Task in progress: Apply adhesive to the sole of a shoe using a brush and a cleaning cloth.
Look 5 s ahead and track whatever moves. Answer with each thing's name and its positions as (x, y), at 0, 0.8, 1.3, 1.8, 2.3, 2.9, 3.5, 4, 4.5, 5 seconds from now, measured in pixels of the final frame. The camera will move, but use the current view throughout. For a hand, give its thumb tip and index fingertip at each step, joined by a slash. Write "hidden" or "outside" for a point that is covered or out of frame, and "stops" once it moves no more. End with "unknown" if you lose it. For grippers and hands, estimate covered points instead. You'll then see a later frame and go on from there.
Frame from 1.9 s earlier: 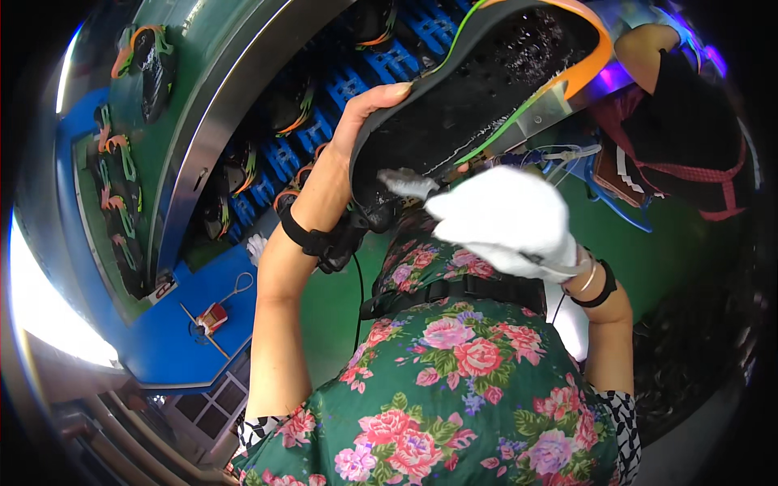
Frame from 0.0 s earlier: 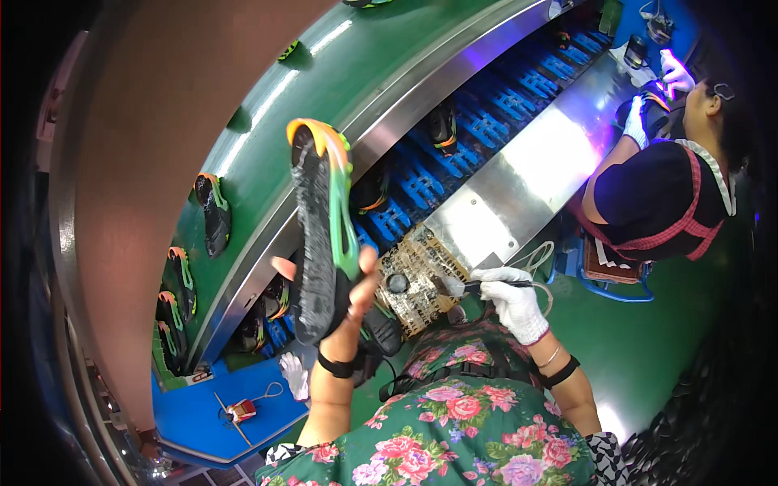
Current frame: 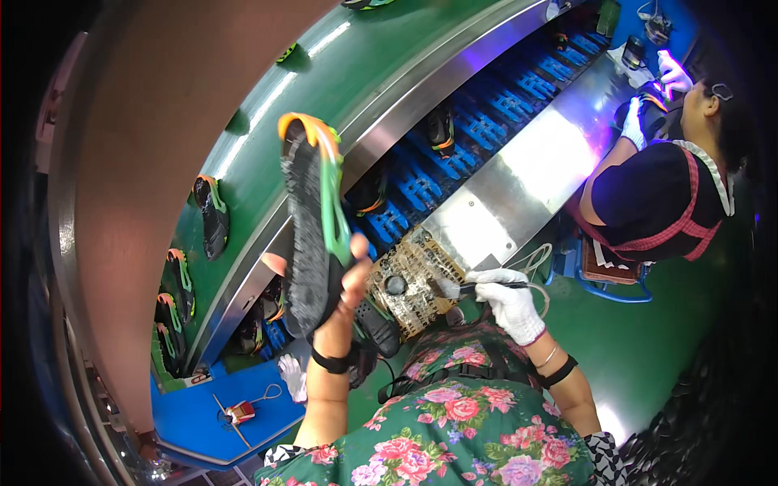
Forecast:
glue brush with feed tube: (467, 288) (448, 284) (439, 283) (398, 290) (417, 281) (367, 310) (343, 283) (344, 290) (359, 289) (373, 305)
black sole with orange-green trim: (315, 225) (247, 117) stops
black sole with orange-green trim: hidden outside outside (320, 57) (315, 278) (370, 290) (375, 268) (360, 271) (366, 261) (359, 272)
left hand: (256, 258)/(329, 215) outside outside (277, 91)/(286, 66) (315, 296)/(331, 282) (316, 283)/(358, 260) (322, 298)/(385, 271) (325, 279)/(393, 269) (329, 277)/(405, 279) (318, 276)/(395, 282)
right hand: (483, 289)/(478, 277) (455, 286)/(449, 278) (444, 286)/(440, 277) (401, 291)/(396, 283) (425, 285)/(418, 271) (389, 328)/(387, 319) (372, 327)/(354, 303) (366, 325)/(353, 307) (374, 337)/(360, 322) (401, 337)/(389, 326)

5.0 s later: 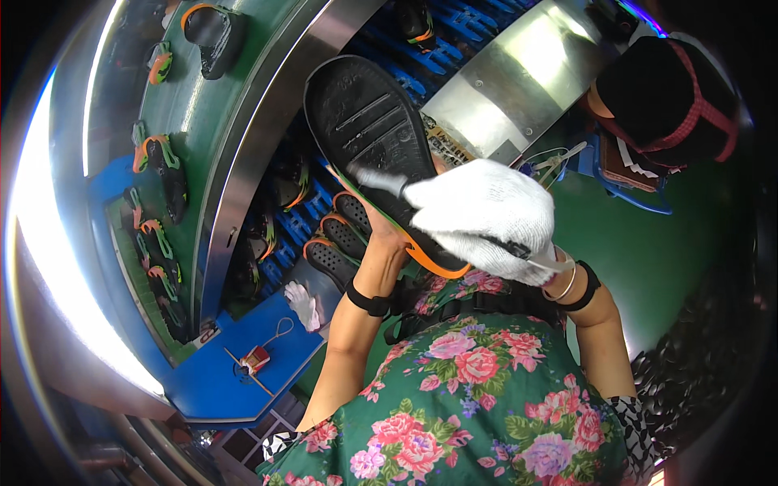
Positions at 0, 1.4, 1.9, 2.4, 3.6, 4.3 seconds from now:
glue brush with feed tube: (399, 187) (419, 216) (429, 210) (439, 205) (467, 208) (451, 233)
black sole with orange-green trim: (379, 160) (335, 142) (325, 134) (328, 116) (349, 111) (348, 99)
left hand: (329, 175)/(426, 163) (305, 181)/(378, 132) (276, 170)/(381, 127) (288, 148)/(383, 116) (289, 144)/(400, 105) (361, 134)/(427, 120)
right hand: (443, 230)/(425, 214) (454, 258)/(443, 247) (466, 250)/(458, 239) (476, 236)/(468, 223) (501, 256)/(497, 241) (485, 280)/(466, 274)

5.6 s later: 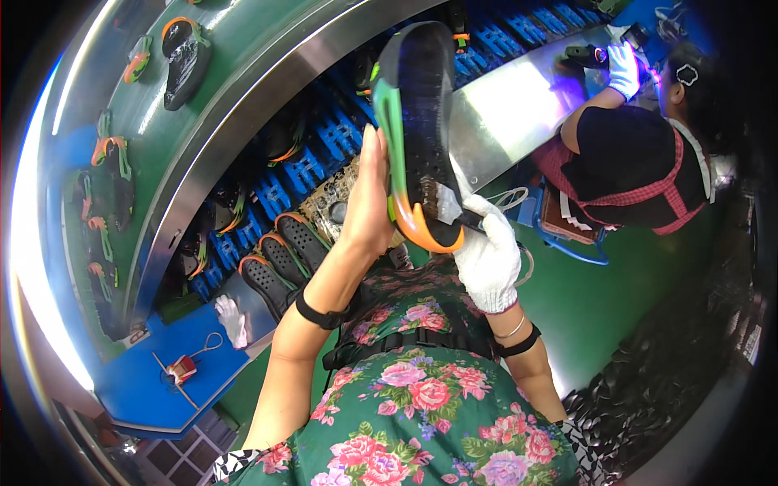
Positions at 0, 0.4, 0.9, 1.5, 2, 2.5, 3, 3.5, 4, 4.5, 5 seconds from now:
glue brush with feed tube: (457, 213) (489, 203) (479, 210) (475, 215) (429, 219) (416, 234) (417, 233) (407, 242) (424, 225) (400, 265) (399, 248)
black sole with orange-green trim: (416, 136) (468, 121) (456, 122) (426, 121) (361, 136) (311, 134) (318, 118) (313, 113) (327, 109) (387, 133) (437, 166)
left hand: (357, 127)/(393, 122) (420, 237)/(427, 202) (386, 174)/(430, 156) (309, 67)/(279, 62) (281, 136)/(399, 122) (234, 183)/(366, 136) (245, 173)/(392, 144) (228, 183)/(384, 138) (240, 168)/(398, 143) (265, 136)/(424, 112) (357, 112)/(442, 158)
right hand: (492, 217)/(469, 194) (522, 215)/(501, 195) (514, 224)/(491, 201) (511, 230)/(485, 210) (459, 237)/(442, 206) (435, 275)/(433, 257) (440, 272)/(440, 258) (433, 286)/(427, 271) (446, 264)/(446, 250) (436, 303)/(424, 288) (430, 287)/(416, 275)

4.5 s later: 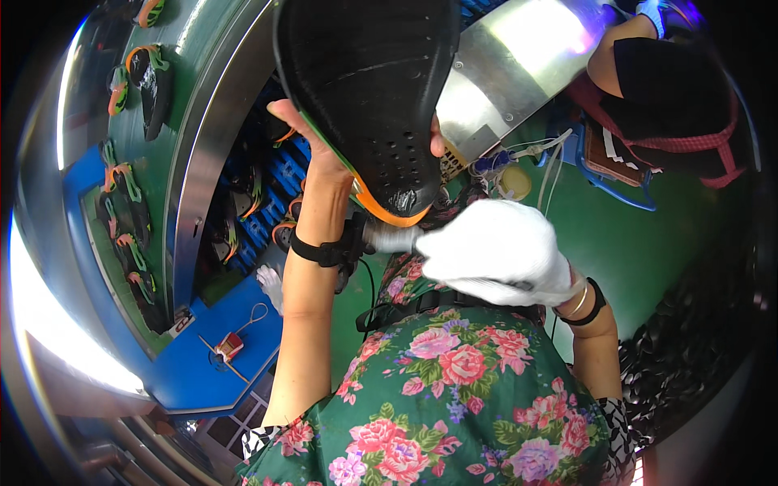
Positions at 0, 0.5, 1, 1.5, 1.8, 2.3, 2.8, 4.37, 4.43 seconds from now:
glue brush with feed tube: (408, 241) (408, 218) (405, 237) (457, 123) (448, 144) (467, 166) (430, 111) (424, 177) (416, 196)
black sole with orange-green trim: (371, 91) (445, 116) (447, 147) (420, 144) (401, 134) (420, 132) (420, 146) (357, 104) (358, 105)
left hand: (236, 129)/(414, 58) (338, 72)/(452, 105) (421, 83)/(455, 126) (411, 120)/(452, 140) (408, 134)/(432, 129) (349, 159)/(421, 139) (373, 157)/(450, 141) (322, 118)/(417, 72) (322, 117)/(415, 72)
right hand: (453, 279)/(435, 268) (447, 259)/(427, 250) (450, 255)/(432, 248) (480, 150)/(477, 130) (463, 178)/(453, 157) (485, 203)/(488, 186) (464, 195)/(443, 164) (451, 230)/(447, 223) (447, 238)/(444, 235)

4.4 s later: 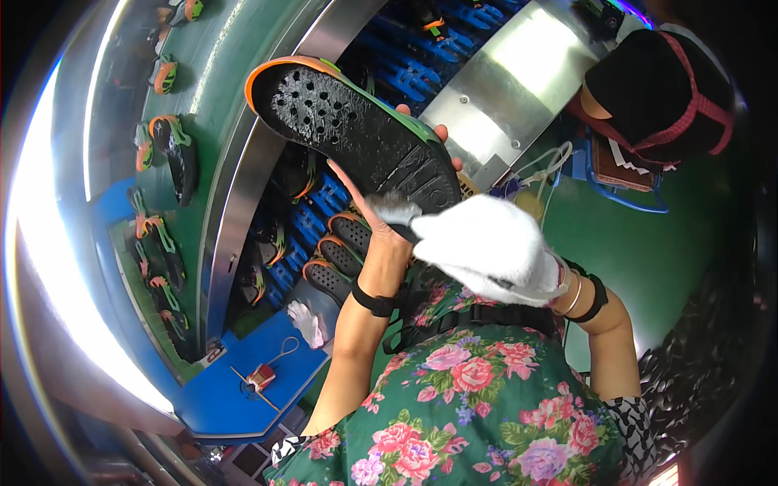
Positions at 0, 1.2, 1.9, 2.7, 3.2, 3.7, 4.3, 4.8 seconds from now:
glue brush with feed tube: (411, 217) (425, 218) (444, 265) (446, 144) (466, 170) (468, 174) (477, 158) (472, 137)
black sole with orange-green trim: (355, 143) (437, 137) (478, 143) (419, 146) (220, 52) (227, 63) stops
black sole with orange-green trim: hidden hidden hidden hidden outside outside outside (276, 13)
left hand: (326, 158)/(402, 109) (349, 144)/(421, 131) (404, 146)/(441, 151) (367, 155)/(428, 137) (185, 104)/(223, 41) outside outside (290, 34)/(289, 17)
right hand: (445, 253)/(439, 249) (463, 252)/(451, 243) (485, 296)/(470, 289) (475, 175)/(468, 158) (479, 178)/(475, 164) (478, 177)/(471, 169) (484, 164)/(479, 155) (483, 143)/(476, 130)

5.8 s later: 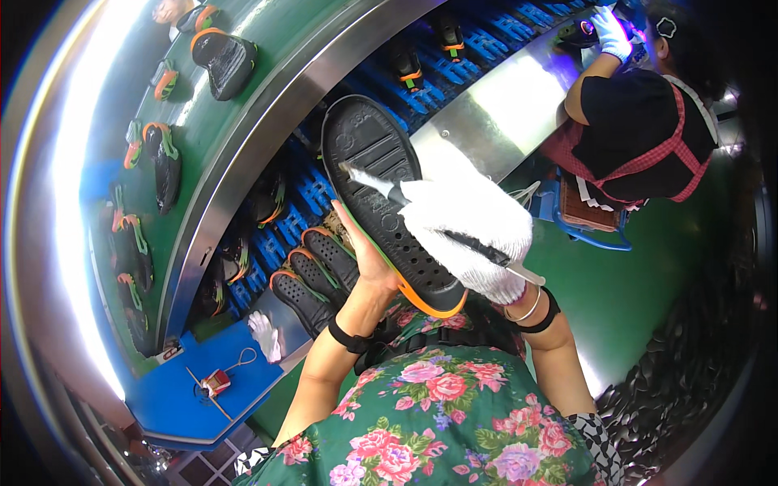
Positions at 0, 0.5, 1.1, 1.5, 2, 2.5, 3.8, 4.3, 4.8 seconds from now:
glue brush with feed tube: (394, 192) (374, 164) (386, 156) (374, 182) (381, 211) (390, 225) (417, 235) (430, 240) (439, 234)
black sole with orange-green trim: (389, 204) (396, 173) (383, 171) (378, 166) (358, 186) (361, 165) (353, 158) (345, 155) (353, 147)
left hand: (331, 204)/(382, 172) (344, 205)/(413, 173) (355, 198)/(439, 189) (342, 196)/(433, 194) (313, 203)/(403, 195) (308, 192)/(412, 180) (330, 180)/(396, 163) (307, 175)/(392, 160) (313, 164)/(400, 151)
right hand: (427, 227)/(417, 205) (399, 230)/(380, 203) (415, 219)/(398, 194) (402, 237)/(380, 217) (416, 246)/(402, 230) (418, 265)/(408, 251) (449, 263)/(443, 248) (455, 262)/(452, 247) (465, 263)/(462, 246)

